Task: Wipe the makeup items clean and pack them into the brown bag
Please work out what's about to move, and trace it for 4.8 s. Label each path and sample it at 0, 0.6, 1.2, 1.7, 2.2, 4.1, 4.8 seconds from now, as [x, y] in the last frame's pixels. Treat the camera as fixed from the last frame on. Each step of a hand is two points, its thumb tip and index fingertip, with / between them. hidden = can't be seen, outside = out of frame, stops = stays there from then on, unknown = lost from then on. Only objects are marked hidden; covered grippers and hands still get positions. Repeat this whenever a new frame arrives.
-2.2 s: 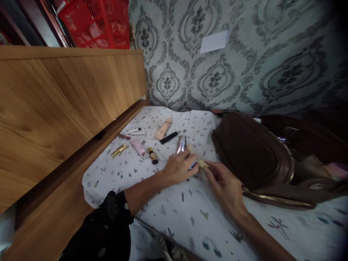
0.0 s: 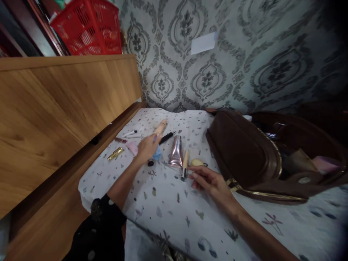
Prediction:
blue cloth: [157, 154] [154, 161] [151, 169] [191, 178] [192, 169] [196, 183] [192, 162]
pink tube with silver cap: [132, 148] [141, 154] [153, 161] [200, 171] [205, 178] [195, 163] [188, 180]
left hand: [159, 135]/[157, 142] [141, 151]/[140, 154] [150, 149]/[150, 160] [198, 153]/[198, 156] [207, 148]/[198, 154] [206, 155]/[193, 162] [202, 152]/[194, 141]
right hand: [190, 173]/[187, 170] [192, 171]/[188, 171] [182, 185]/[179, 175] [196, 180]/[185, 172] [209, 178]/[195, 176] [195, 171]/[197, 167] [190, 173]/[189, 171]

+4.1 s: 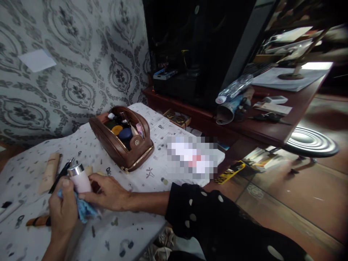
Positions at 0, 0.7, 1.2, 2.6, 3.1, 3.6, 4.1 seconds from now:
blue cloth: [83, 208] [74, 189] [90, 176] [68, 200] [70, 191] [90, 189] [81, 193]
pink tube with silver cap: [82, 185] [87, 205] [98, 167] [77, 203] [94, 205] [99, 200] [98, 204]
left hand: [70, 178]/[76, 188] [70, 176]/[68, 166] [104, 189]/[96, 164] [80, 201]/[85, 183] [58, 193]/[70, 179] [85, 196]/[91, 194] [84, 194]/[86, 192]
right hand: [73, 200]/[82, 189] [74, 204]/[82, 198] [87, 173]/[93, 169] [75, 186]/[80, 186] [78, 184]/[81, 196] [85, 178]/[85, 184] [83, 183]/[85, 191]

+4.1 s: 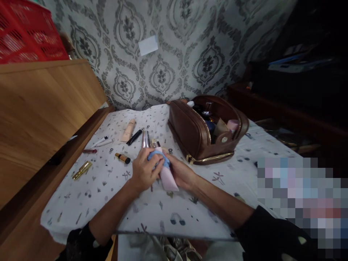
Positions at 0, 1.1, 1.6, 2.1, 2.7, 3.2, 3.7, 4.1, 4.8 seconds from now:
blue cloth: [158, 157] [155, 165] [154, 166] [157, 159] [134, 145] [131, 146] [130, 144] [130, 146] [139, 157]
pink tube with silver cap: [166, 173] [173, 173] [172, 174] [175, 174] [155, 165] [154, 161] [148, 157] stops
right hand: [160, 149]/[159, 156] [162, 158]/[160, 161] [159, 158]/[158, 162] [163, 149]/[161, 158] [152, 169]/[153, 164] [156, 156]/[155, 163] [151, 168]/[152, 159] [151, 166]/[148, 163] [152, 164]/[146, 164]

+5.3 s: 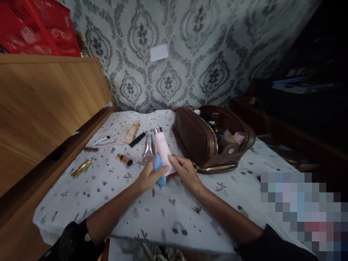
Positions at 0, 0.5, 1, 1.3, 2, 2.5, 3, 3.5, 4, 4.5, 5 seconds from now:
blue cloth: [159, 169] [160, 169] [196, 144] [195, 132] [194, 135] [194, 136] [196, 135] [173, 152] [133, 153] [125, 155] [129, 152]
pink tube with silver cap: [163, 151] [169, 148] [237, 129] [286, 111] [206, 112] [202, 114] [199, 116] [199, 112] stops
left hand: [169, 165]/[169, 161] [166, 163]/[163, 165] [207, 139]/[205, 145] [192, 131]/[209, 127] [190, 137]/[205, 130] [190, 138]/[207, 128] [192, 137]/[210, 127] [173, 150]/[174, 153] [133, 140]/[132, 153] [127, 146]/[128, 149] [131, 148]/[131, 150]
right hand: [167, 156]/[168, 169] [165, 159]/[165, 159] [259, 141]/[235, 138] [308, 122]/[290, 122] [215, 107]/[210, 102] [202, 116]/[193, 111] [203, 103]/[199, 105] [214, 130]/[225, 141] [184, 162]/[190, 173] [158, 164]/[155, 159] [160, 163]/[154, 161]

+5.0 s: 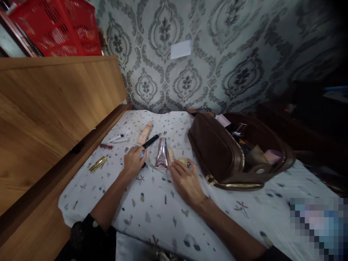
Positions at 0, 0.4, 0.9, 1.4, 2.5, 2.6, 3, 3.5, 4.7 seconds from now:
blue cloth: [142, 154] [155, 165] [176, 173] [179, 170] [172, 178] [171, 179] [169, 180] [171, 183] [168, 177]
slim cream-yellow tube with silver cap: [171, 157] [171, 157] [181, 161] [199, 169] [179, 156] [183, 156] [175, 155] [194, 168] [204, 167]
left hand: [145, 151]/[145, 152] [160, 161]/[160, 161] [180, 169]/[188, 164] [186, 170]/[187, 164] [177, 158]/[175, 159] unknown
right hand: [174, 170]/[167, 168] [175, 170]/[173, 164] [184, 169]/[182, 166] [210, 170]/[202, 171] [179, 176]/[181, 177] [182, 174]/[181, 175] [184, 169]/[183, 174] [192, 168]/[187, 169] [199, 165]/[195, 166]

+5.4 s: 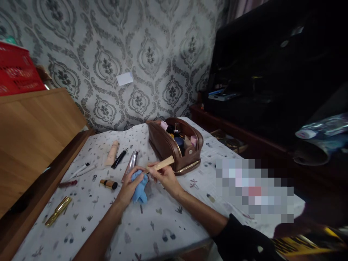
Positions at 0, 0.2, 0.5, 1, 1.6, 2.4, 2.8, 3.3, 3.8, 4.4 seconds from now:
blue cloth: [140, 187] [139, 186] [137, 185] [137, 185] [137, 184] [138, 183] [137, 184] [140, 186] [136, 184] [149, 176]
slim cream-yellow tube with silver cap: [161, 165] [161, 165] [161, 164] [161, 165] [160, 164] [160, 165] [160, 165] [161, 162] [161, 166] [185, 160]
left hand: [144, 173]/[144, 171] [144, 174]/[142, 171] [139, 168]/[142, 169] [139, 168]/[140, 172] [140, 168]/[141, 173] [142, 171]/[140, 169] [142, 171]/[140, 170] [143, 171]/[143, 177] [139, 166]/[140, 175] [156, 164]/[150, 162]
right hand: [149, 169]/[148, 167] [151, 166]/[151, 170] [150, 168]/[149, 167] [150, 168]/[149, 167] [150, 168]/[149, 163] [150, 166]/[152, 169] [148, 170]/[148, 168] [156, 160]/[155, 165] [167, 166]/[164, 165] [190, 158]/[184, 158]

